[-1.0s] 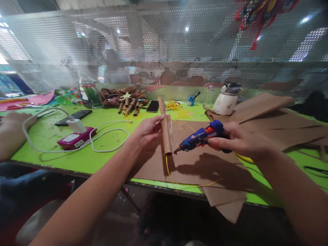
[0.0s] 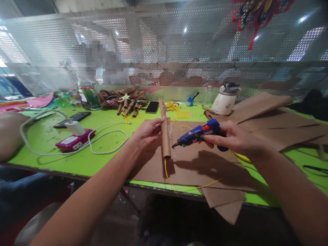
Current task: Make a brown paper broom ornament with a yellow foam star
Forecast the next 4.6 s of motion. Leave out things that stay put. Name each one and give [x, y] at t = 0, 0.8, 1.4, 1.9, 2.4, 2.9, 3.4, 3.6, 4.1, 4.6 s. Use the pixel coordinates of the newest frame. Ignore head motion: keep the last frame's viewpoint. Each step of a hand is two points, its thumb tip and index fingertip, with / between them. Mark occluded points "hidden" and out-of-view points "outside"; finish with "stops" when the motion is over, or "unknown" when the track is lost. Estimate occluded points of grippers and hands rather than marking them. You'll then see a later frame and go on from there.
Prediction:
blue hot glue gun: [201, 133] [200, 126] [200, 127] [199, 139] [199, 129] [199, 125] [200, 133] [200, 124] [208, 120] [205, 126]
right hand: [204, 139]/[208, 146] [203, 133]/[205, 140] [203, 133]/[206, 142] [203, 143]/[204, 148] [202, 135]/[206, 143] [202, 131]/[204, 140] [203, 137]/[202, 145] [203, 128]/[203, 138] [204, 124]/[205, 123] [202, 131]/[205, 125]

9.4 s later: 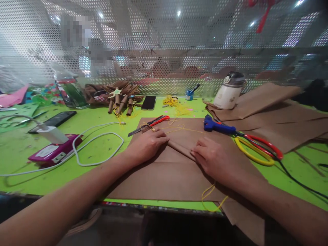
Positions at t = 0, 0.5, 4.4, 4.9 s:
left hand: [164, 142]/[170, 142] [165, 142]/[170, 144] [162, 147]/[159, 149] [162, 142]/[158, 149]
right hand: [194, 152]/[197, 160] [189, 156]/[187, 160] [191, 155]/[192, 157] unknown

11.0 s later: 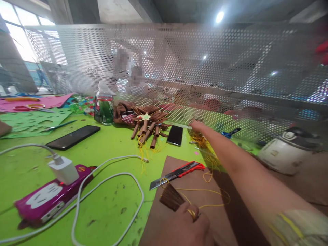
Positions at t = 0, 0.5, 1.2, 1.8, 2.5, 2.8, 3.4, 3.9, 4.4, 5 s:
brown paper broom with yellow string: [194, 219] [193, 219] [195, 222] [203, 225] [208, 229] [209, 230] [208, 224] [210, 230] [208, 228] [205, 223]
left hand: [210, 234]/[204, 232] [211, 236]/[204, 232] [208, 234]/[204, 231] [207, 239]/[204, 227] [209, 244]/[208, 244] outside outside/[206, 244] outside/[208, 243] [208, 242]/[212, 243] [206, 235]/[210, 239]
right hand: [191, 130]/[190, 126] [191, 132]/[186, 126] [191, 130]/[192, 127] [189, 130]/[188, 126] [186, 154]/[186, 155] [181, 150]/[181, 151] [162, 157]/[160, 155] [174, 152]/[176, 152] [201, 138]/[201, 132] [197, 133]/[198, 128]

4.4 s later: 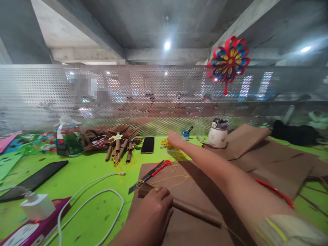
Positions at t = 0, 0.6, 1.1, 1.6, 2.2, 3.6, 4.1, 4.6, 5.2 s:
scissors with red and yellow handles: [268, 188] [268, 188] [268, 188] [268, 188] [268, 188] [265, 194] [279, 187] [252, 181] [272, 160]
translucent glue stick: [191, 152] [191, 152] [191, 152] [191, 152] [191, 152] [191, 152] [191, 152] [194, 151] [191, 137]
left hand: [171, 208]/[175, 208] [170, 204]/[175, 208] [175, 204]/[173, 209] [175, 204]/[171, 213] [179, 203]/[174, 210] [174, 164]/[173, 161] unknown
right hand: [169, 143]/[168, 138] [166, 139]/[166, 136] [196, 139]/[195, 139] [237, 169]/[239, 177] [238, 168]/[237, 173] [279, 203]/[258, 186] [275, 185]/[269, 191] [268, 197]/[242, 176] [254, 168]/[247, 162]

